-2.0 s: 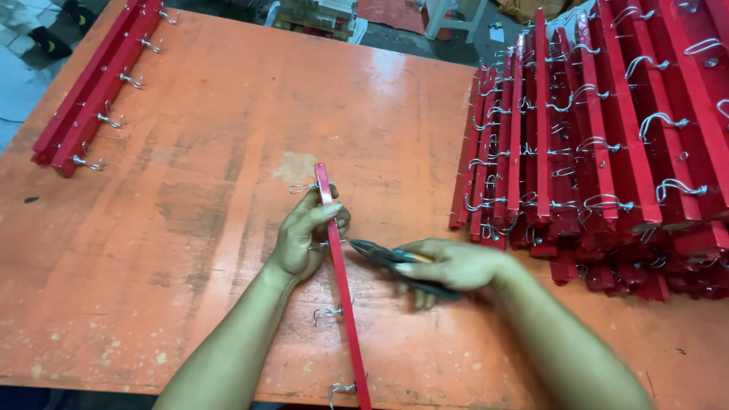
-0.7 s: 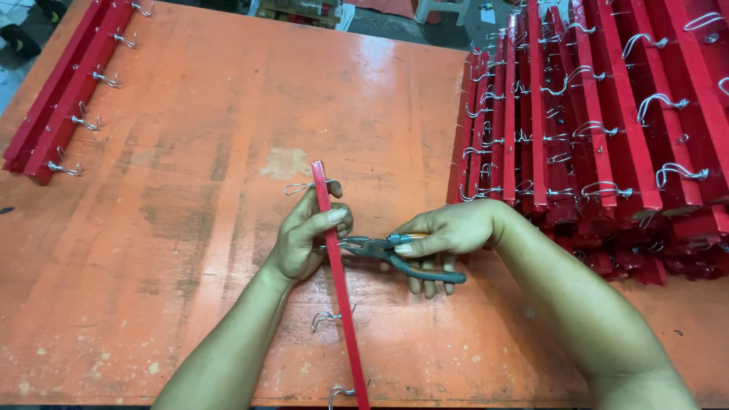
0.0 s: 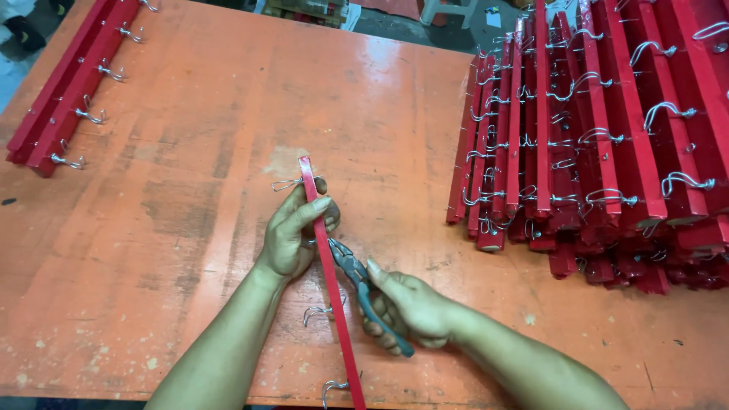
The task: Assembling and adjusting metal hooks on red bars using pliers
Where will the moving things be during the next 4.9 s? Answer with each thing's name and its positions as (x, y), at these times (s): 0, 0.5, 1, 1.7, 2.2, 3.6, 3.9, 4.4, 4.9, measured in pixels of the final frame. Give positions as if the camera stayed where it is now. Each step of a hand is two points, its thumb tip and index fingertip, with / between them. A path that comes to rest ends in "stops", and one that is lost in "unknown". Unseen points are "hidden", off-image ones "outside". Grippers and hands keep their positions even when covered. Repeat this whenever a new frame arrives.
pliers with blue and orange handles: (364, 287) (377, 263) (363, 237) (354, 245) (382, 222) (369, 210) (359, 230) (350, 243) (354, 237)
left hand: (323, 201)/(324, 192) (313, 186)/(331, 185) (263, 146)/(300, 146) (283, 135)/(323, 160) (303, 151)/(316, 168) (299, 159)/(311, 178) (295, 156)/(308, 178) (302, 151)/(319, 177) (287, 143)/(321, 173)
right hand: (369, 262)/(372, 319) (372, 265)/(362, 275) (344, 270)/(351, 258) (337, 282)/(342, 262) (381, 231)/(363, 228) (360, 197)/(364, 225) (357, 213)/(352, 247) (348, 237)/(336, 257) (345, 253)/(345, 240)

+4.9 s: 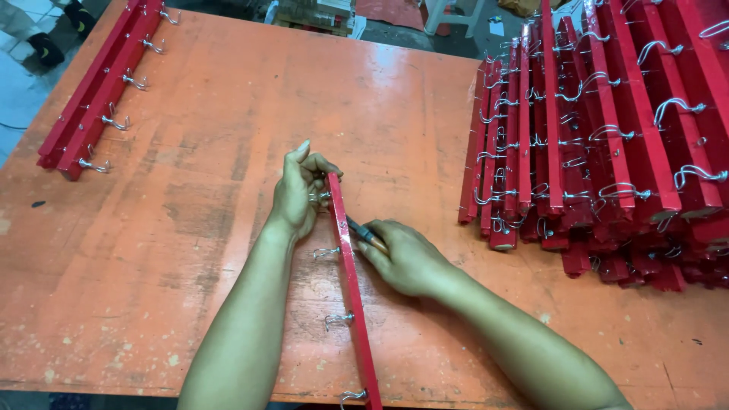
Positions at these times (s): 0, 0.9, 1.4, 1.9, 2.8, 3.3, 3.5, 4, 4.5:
red bar with metal hooks: (352, 290) (341, 301) (332, 295) (239, 268) (153, 91) (62, 64) stops
pliers with blue and orange handles: (369, 237) (363, 252) (363, 252) (363, 252) (363, 252) (363, 252) hidden hidden hidden
left hand: (306, 143)/(338, 172) (282, 148)/(308, 172) (259, 150)/(274, 170) (131, 205)/(137, 206) (135, 178)/(130, 182) (75, 165)/(72, 167) (77, 167)/(74, 169) (86, 157)/(81, 162) (98, 159)/(77, 151)
right hand: (362, 250)/(361, 238) (344, 315)/(359, 304) (330, 316)/(352, 311) (296, 271)/(312, 265) (208, 94)/(205, 88) (137, 105)/(117, 73) (132, 110)/(116, 80) (124, 119)/(106, 103) (140, 145)/(120, 117)

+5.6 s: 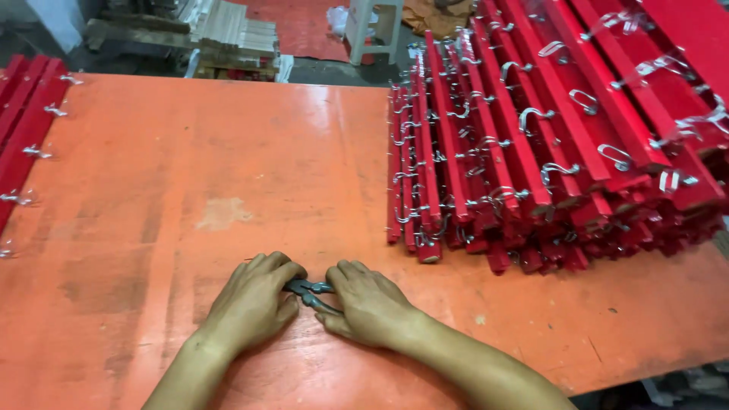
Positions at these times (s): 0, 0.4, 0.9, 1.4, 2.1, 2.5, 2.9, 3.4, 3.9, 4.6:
pliers with blue and orange handles: (313, 294) (333, 293) (341, 297) (361, 306) stops
red bar with metal hooks: hidden hidden outside outside outside outside outside hidden (639, 84) (397, 242)
left hand: (289, 300)/(303, 280) (319, 295)/(333, 283) (326, 301)/(343, 287) (422, 238)/(434, 225) outside outside outside outside (562, 119)/(568, 113) (366, 308)/(387, 280)
right hand: (317, 313)/(335, 292) (334, 309)/(351, 288) (353, 315)/(363, 297) (446, 266)/(462, 229) outside outside outside outside (539, 259)/(595, 246) (407, 195)/(377, 203)

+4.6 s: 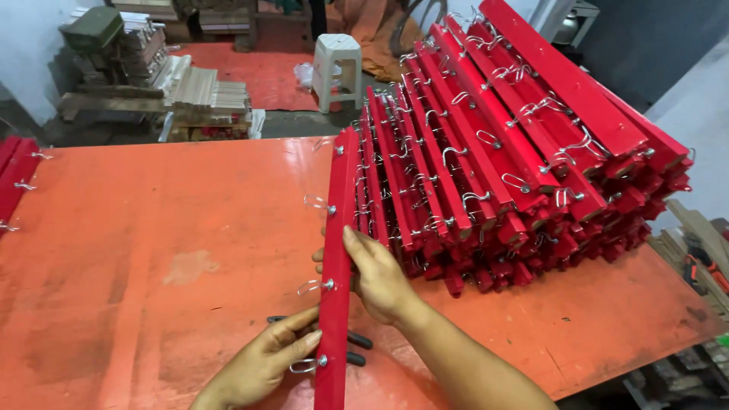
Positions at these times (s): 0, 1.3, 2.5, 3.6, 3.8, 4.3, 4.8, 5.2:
pliers with blue and orange handles: (321, 339) (321, 339) (316, 315) (296, 277) (299, 272) (295, 269) (288, 305) (279, 323)
red bar with metal hooks: (337, 271) (282, 330) (250, 350) (251, 359) (254, 357) (251, 355) (251, 360) (255, 363)
left hand: (319, 337)/(341, 309) (245, 234)/(263, 230) (247, 283)/(240, 253) (247, 289)/(242, 257) (250, 288)/(245, 256) (245, 286)/(241, 255) (245, 286)/(240, 262) (250, 289)/(244, 266)
right hand: (348, 229)/(324, 239) (281, 342)/(284, 331) (322, 337)/(325, 319) (304, 281)/(285, 270) (306, 277)/(287, 266) (286, 259)/(294, 280) (287, 283)/(291, 316) (278, 303)/(272, 340)

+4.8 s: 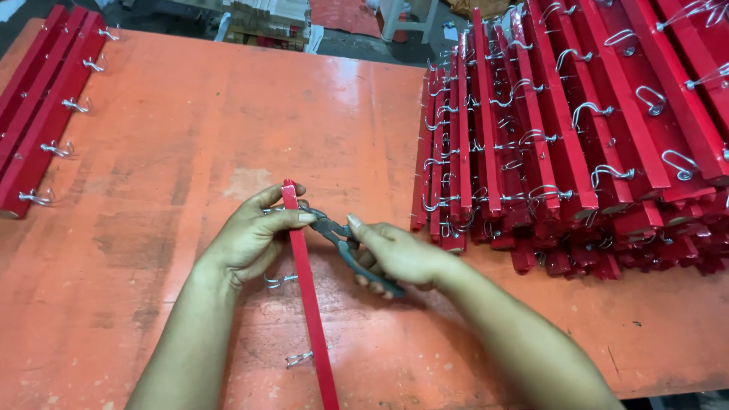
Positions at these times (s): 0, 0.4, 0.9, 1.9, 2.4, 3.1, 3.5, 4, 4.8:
pliers with blue and orange handles: (347, 245) (336, 261) (342, 265) (372, 247) (369, 246) (366, 251) (366, 250) (396, 279) (387, 279)
red bar with metal hooks: (308, 293) (311, 296) (320, 293) (345, 281) (344, 282) (339, 283) (338, 283) (322, 286) (316, 287)
left hand: (309, 217)/(303, 190) (314, 222)/(308, 195) (315, 201)/(302, 182) (307, 224)/(344, 221) (321, 234)/(339, 208) (360, 283)/(357, 238) (360, 282)/(350, 243) (344, 288)/(331, 242) (336, 284)/(321, 235)
right hand: (353, 223)/(349, 257) (340, 242)/(327, 277) (329, 290)/(327, 279) (345, 285)/(349, 262) (346, 286)/(355, 266) (344, 304)/(344, 258) (345, 312)/(343, 265) (407, 288)/(399, 292) (381, 260)/(408, 305)

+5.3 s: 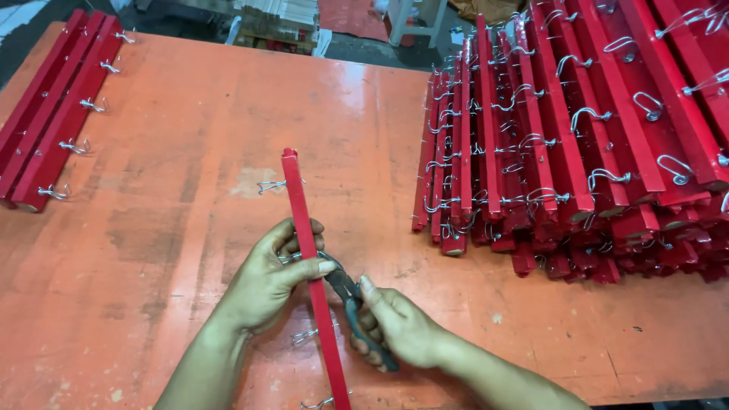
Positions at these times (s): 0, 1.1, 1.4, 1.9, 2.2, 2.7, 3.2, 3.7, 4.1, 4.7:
pliers with blue and orange handles: (355, 305) (383, 235) (377, 237) (379, 235) (376, 234) (371, 232) (361, 233) (353, 238) (355, 237) (385, 262)
red bar with metal hooks: (316, 281) (361, 214) (352, 212) (357, 209) (352, 211) (345, 211) (327, 209) (316, 220) (323, 217) (298, 229)
left hand: (329, 267)/(319, 233) (293, 216)/(316, 218) (319, 239)/(326, 224) (343, 258)/(330, 260) (338, 254)/(325, 266) (334, 264)/(321, 245) (348, 271)/(344, 236) (357, 281)/(350, 244) (364, 284)/(354, 243) (337, 282)/(321, 251)
right hand: (361, 280)/(364, 339) (346, 275)/(362, 259) (340, 278)/(355, 256) (350, 276)/(356, 250) (346, 274)/(350, 244) (345, 278)/(347, 247) (335, 295)/(342, 243) (330, 303)/(334, 248) (334, 302)/(341, 250) (393, 276)/(380, 276)

